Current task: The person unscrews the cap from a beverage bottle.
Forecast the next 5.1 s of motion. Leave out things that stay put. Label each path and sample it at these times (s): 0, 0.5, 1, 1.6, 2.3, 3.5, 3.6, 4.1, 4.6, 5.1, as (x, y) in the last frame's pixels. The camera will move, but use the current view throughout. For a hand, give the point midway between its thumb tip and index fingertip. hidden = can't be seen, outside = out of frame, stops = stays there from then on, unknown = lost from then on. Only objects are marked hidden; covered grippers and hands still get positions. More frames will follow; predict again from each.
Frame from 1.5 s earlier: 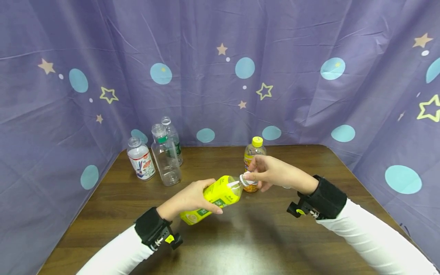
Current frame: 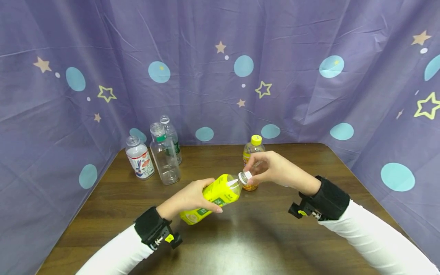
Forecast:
yellow-green labeled tea bottle: (211, 198) (210, 196) (209, 197) (209, 195) (197, 127) (192, 139) stops
small white bottle cap: (248, 175) (314, 126) (316, 180) (312, 178) stops
clear bottle with orange-yellow label: (253, 163) (253, 163) (253, 163) (253, 163) (253, 163) (253, 163) (253, 163) (253, 163) (253, 163) (245, 147)
yellow bottle cap: (256, 140) (256, 140) (256, 140) (256, 140) (256, 140) (256, 140) (256, 140) (256, 140) (256, 140) (253, 122)
left hand: (224, 202) (221, 199) (221, 199) (219, 197) (203, 127) (211, 149) (209, 170) (204, 202) (250, 151) (254, 155)
right hand: (253, 177) (314, 131) (321, 183) (310, 158) (284, 206) (277, 201) (276, 201) (279, 204) (287, 205) (288, 202)

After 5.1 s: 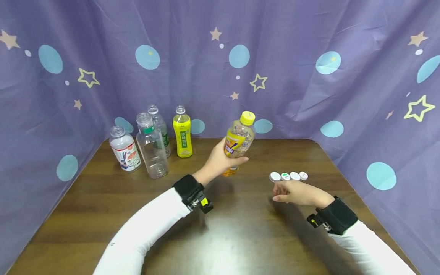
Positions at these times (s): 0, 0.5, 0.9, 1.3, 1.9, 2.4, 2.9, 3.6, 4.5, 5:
clear bottle with orange-yellow label: (238, 144) (198, 191) (206, 186) (207, 186) (205, 195) (212, 183) (208, 198) (210, 194) stops
yellow bottle cap: (247, 118) (220, 167) (228, 162) (233, 159) (237, 172) (240, 162) (240, 180) (240, 172) stops
left hand: (246, 152) (207, 197) (213, 193) (215, 193) (214, 207) (215, 192) (216, 210) (217, 207) (214, 203) (214, 203)
right hand: (278, 200) (266, 198) (234, 155) (231, 157) (236, 169) (242, 158) (241, 174) (243, 170) stops

